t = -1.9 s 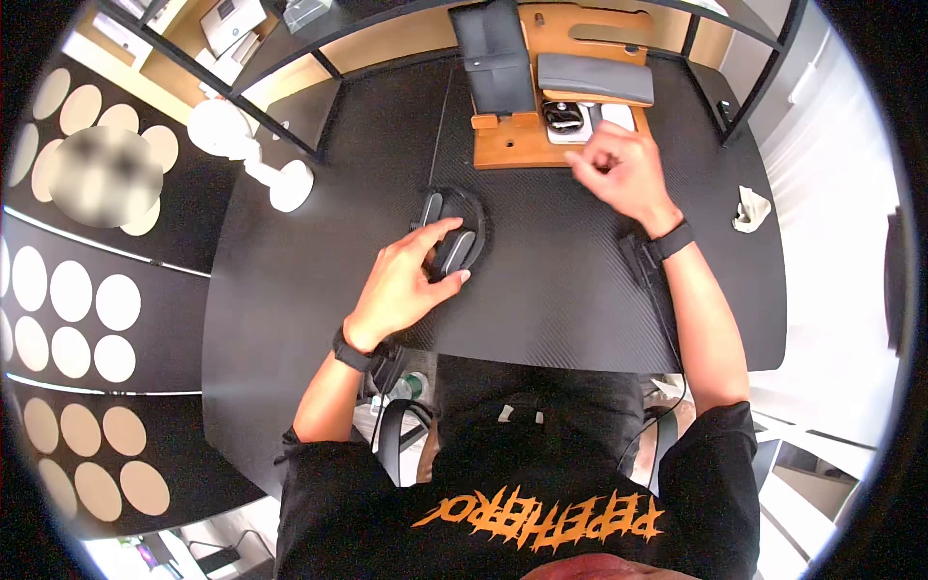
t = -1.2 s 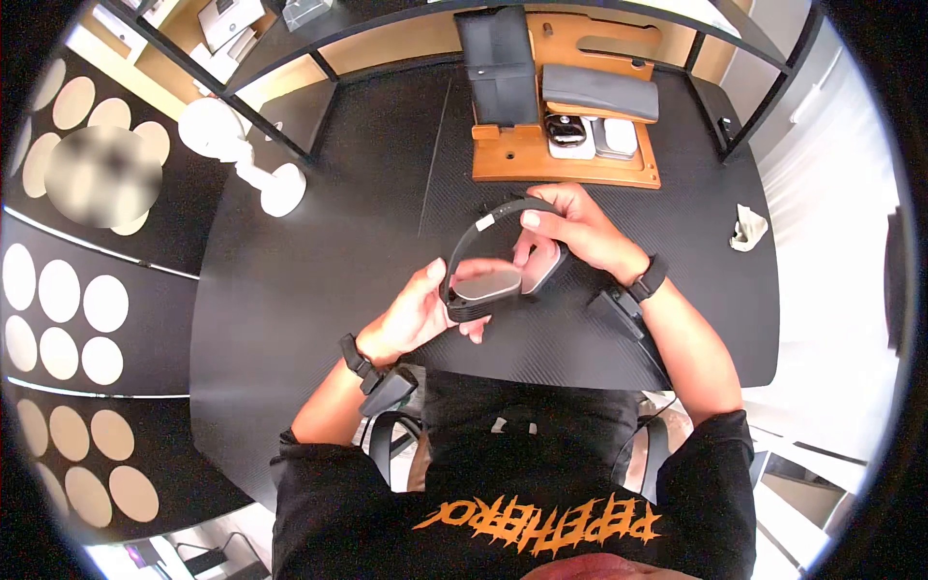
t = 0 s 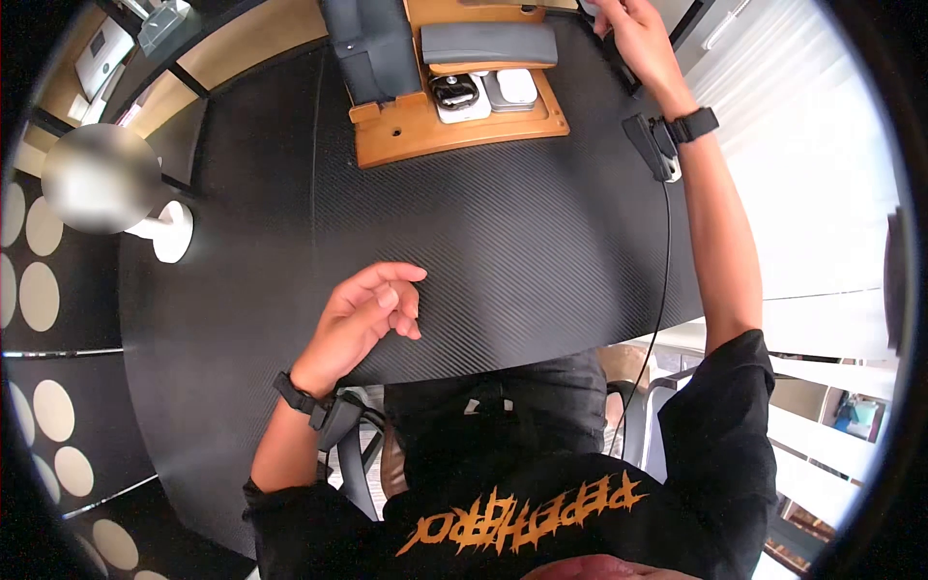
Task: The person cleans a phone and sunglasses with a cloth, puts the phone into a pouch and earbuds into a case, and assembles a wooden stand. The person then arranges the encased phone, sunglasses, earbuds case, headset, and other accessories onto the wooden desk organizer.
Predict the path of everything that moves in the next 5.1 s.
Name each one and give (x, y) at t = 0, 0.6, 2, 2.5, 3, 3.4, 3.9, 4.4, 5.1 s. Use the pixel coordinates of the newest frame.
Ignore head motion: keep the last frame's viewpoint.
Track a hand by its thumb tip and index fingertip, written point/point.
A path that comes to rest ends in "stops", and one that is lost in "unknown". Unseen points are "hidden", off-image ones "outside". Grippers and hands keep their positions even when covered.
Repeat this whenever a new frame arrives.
black headphones: (592, 12) (546, 2) (553, 8) (581, 34) (607, 67) (563, 156) (406, 230) (352, 217) (256, 210)
left hand: (391, 292)/(422, 272) (392, 291)/(422, 275) (386, 289)/(416, 271) (387, 288)/(419, 273) (385, 284)/(419, 266) (392, 284)/(419, 253) (372, 273)/(369, 228) (352, 272)/(333, 230) (293, 247)/(259, 220)
right hand: outside/(589, 4) (555, 8)/outside (563, 51)/(574, 22) (591, 51)/(607, 31) (631, 81)/(641, 64) (616, 160)/(613, 128) (440, 212)/(427, 167) (412, 250)/(405, 176) (528, 63)/(530, 19)

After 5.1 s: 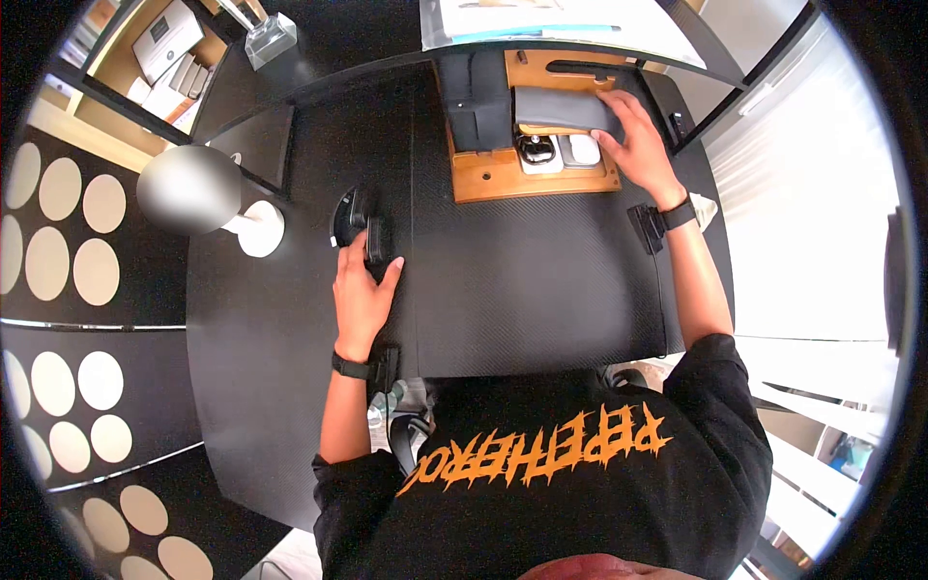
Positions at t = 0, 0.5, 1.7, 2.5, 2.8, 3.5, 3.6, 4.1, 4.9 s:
black headphones: (361, 226) (358, 225) (330, 206) stops
grey glasses case: (566, 110) (589, 136) (508, 311) (490, 288) (469, 292) (399, 221) stops
black sunglasses: hidden hidden (520, 314) (501, 307) (514, 263) (524, 263) (511, 278) (425, 265) (401, 236)
left hand: (396, 262)/(366, 236) (394, 266)/(363, 235) (474, 320)/(470, 273) (469, 323)/(452, 293) (441, 319)/(432, 299) (386, 290)/(370, 272) (409, 303)/(379, 275) (381, 285)/(380, 271) (401, 275)/(366, 256)
right hand: (597, 133)/(602, 94) (610, 173)/(626, 137) (559, 336)/(556, 302) (538, 311)/(535, 288) (560, 285)/(560, 274) (566, 290)/(564, 276) (558, 296)/(555, 284) (552, 292)/(549, 256) (558, 295)/(555, 262)

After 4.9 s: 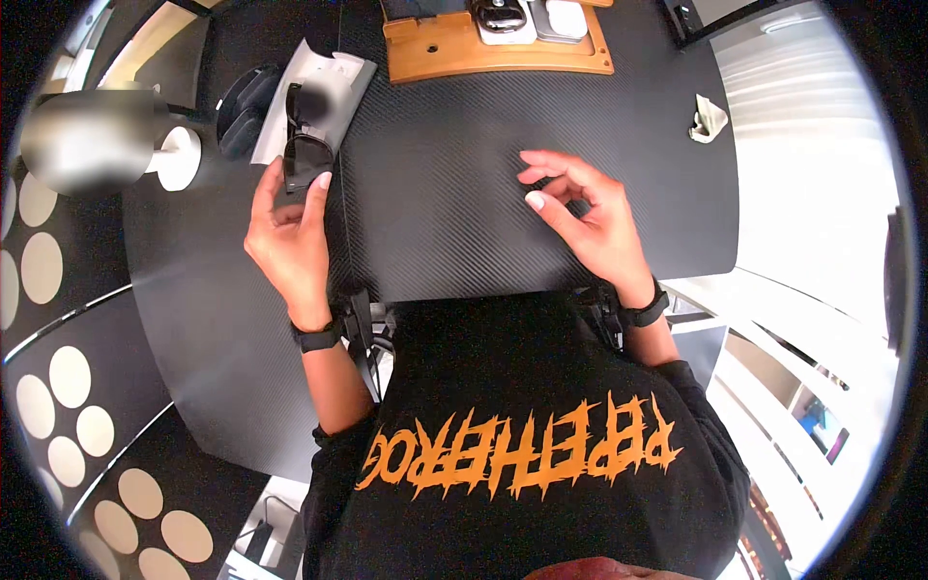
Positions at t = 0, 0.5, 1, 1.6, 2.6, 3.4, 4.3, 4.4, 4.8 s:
black sunglasses: (304, 133) (313, 131) (311, 95) stops
small wooden tray: hidden hidden hidden outside (473, 148) (543, 163) (555, 168) (550, 174) (542, 181)
left hand: (322, 182)/(279, 166) (327, 184)/(286, 155) (338, 172)/(257, 148) (326, 192)/(276, 170) (445, 206)/(451, 184) (418, 200)/(406, 168) (463, 250)/(449, 208) (467, 247)/(454, 203) (470, 239)/(455, 199)
right hand: (530, 200)/(525, 155) (526, 205)/(519, 163) (590, 137)/(572, 104) (622, 5)/outside (568, 113)/(541, 95) (577, 121)/(577, 103) (567, 186)/(592, 104) (562, 188)/(590, 111) (563, 165)/(580, 127)

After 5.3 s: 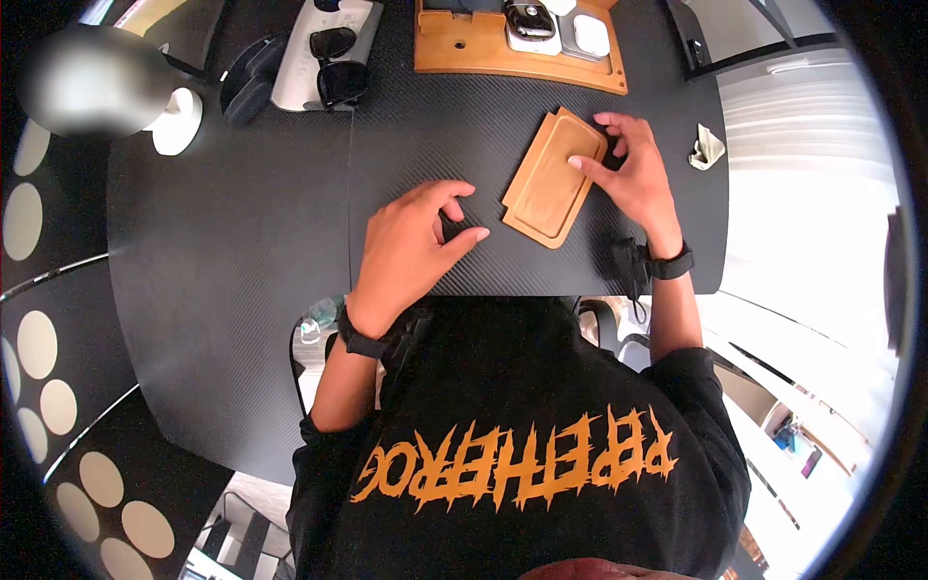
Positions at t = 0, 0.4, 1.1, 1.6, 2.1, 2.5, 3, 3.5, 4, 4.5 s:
small wooden tray: (555, 178) (552, 185) (552, 186) (551, 198) stops
dark leather phone pouch: (461, 4) (461, 4) (461, 4) (461, 4) outside outside outside outside (476, 190) (513, 249)
left hand: (478, 237)/(469, 194) (494, 234)/(472, 204) (492, 235)/(471, 203) (492, 232)/(471, 202) (486, 232)/(465, 200) (482, 227)/(465, 198) (482, 229)/(464, 203) (482, 231)/(465, 201) (484, 229)/(475, 226) (485, 255)/(467, 261)
right hand: (575, 165)/(600, 129) (558, 198)/(599, 133) (562, 201)/(597, 134) (546, 182)/(576, 107) outside outside outside outside (509, 197)/(525, 142) (520, 232)/(527, 217)

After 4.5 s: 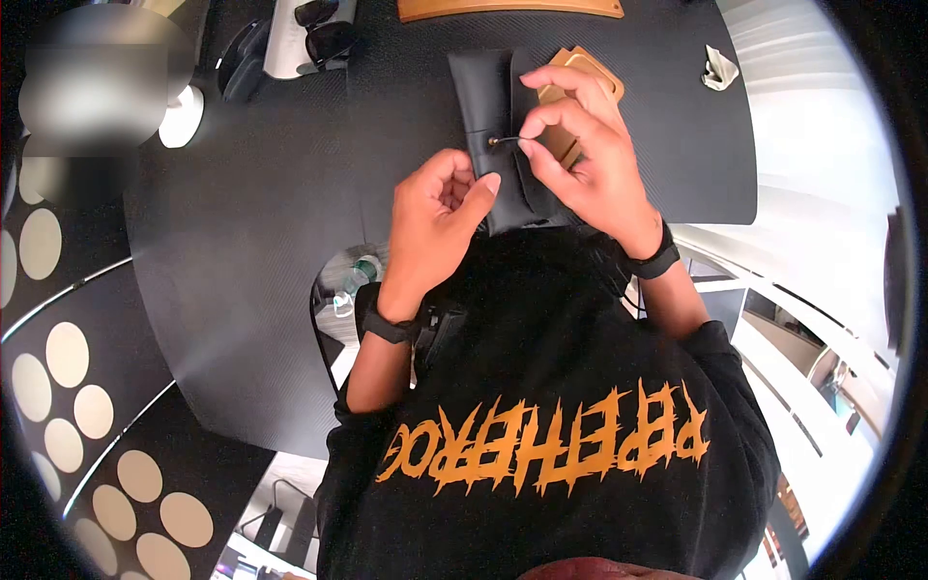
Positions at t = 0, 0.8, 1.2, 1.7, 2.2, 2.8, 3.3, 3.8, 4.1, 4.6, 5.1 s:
dark leather phone pouch: (508, 139) (538, 143) (476, 131) (298, 149) stops
black smartphone: hidden hidden (582, 132) (538, 108) (472, 129) (301, 167) (301, 168) (281, 153) (279, 163) stops
left hand: (495, 179)/(478, 189) (531, 186)/(515, 192) (469, 172)/(459, 183) (284, 201)/(275, 203) (445, 205)/(440, 193) (295, 211)/(292, 206) (276, 217)/(273, 201) (264, 211)/(259, 206) (234, 204)/(230, 200) (398, 155)/(389, 148) (402, 156)/(392, 151)
right hand: (528, 148)/(531, 129) (605, 162)/(610, 145) (634, 144)/(624, 143) (589, 106)/(575, 113) (528, 135)/(513, 132) (592, 109)/(577, 93) (615, 105)/(600, 90) (642, 119)/(632, 105) (629, 103)/(618, 83) outside outside

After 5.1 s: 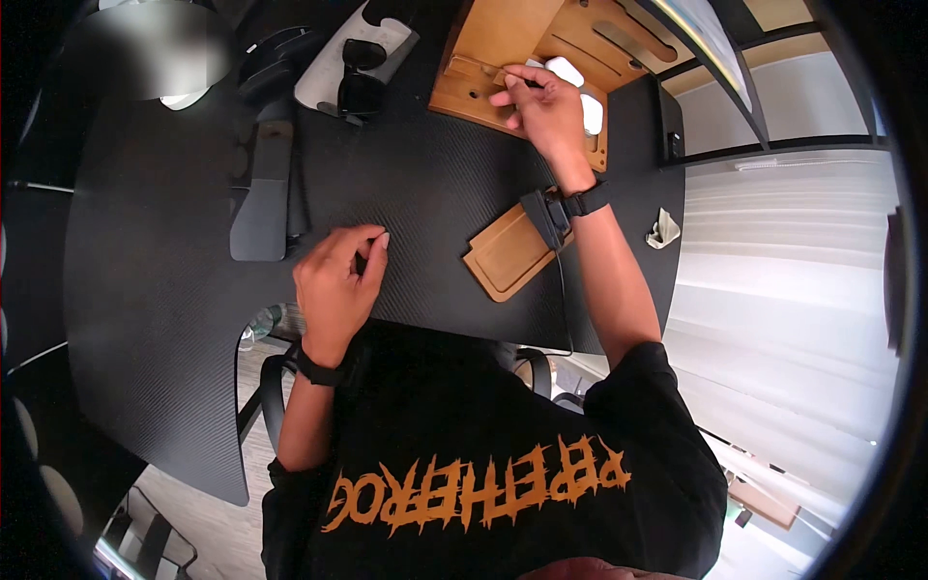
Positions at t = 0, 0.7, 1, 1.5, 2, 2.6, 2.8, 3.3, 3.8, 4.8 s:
slotted wooden panel: (503, 29) (486, 75) (394, 199) (385, 217) (386, 210) (393, 203) stops
notched wooden bracket: (481, 74) (451, 149) (422, 321) (469, 233) (494, 179) stops
black and silver mini shaver: (544, 90) (544, 90) (544, 90) (544, 90) (544, 90) (543, 89) (543, 88) (458, 202) (440, 184) (427, 171)
silver shaver head cap: hidden hidden hidden hidden hidden hidden hidden (431, 203) (368, 233) (371, 237)
left hand: (381, 240)/(376, 232) (378, 242)/(360, 206) (379, 248)/(377, 213) (377, 244)/(344, 190) (397, 275)/(374, 205) (412, 255)/(387, 205) (412, 253)/(384, 207) (413, 259)/(369, 193) (379, 257)/(355, 209) (391, 261)/(366, 211)
right hand: (506, 79)/(503, 75) (498, 169)/(490, 146) (469, 315)/(451, 303) (500, 253)/(497, 236) (517, 209)/(521, 178) (530, 105)/(566, 79) (527, 100)/(561, 77) (474, 237)/(466, 164) (446, 213)/(453, 160) (576, 128)/(595, 100)

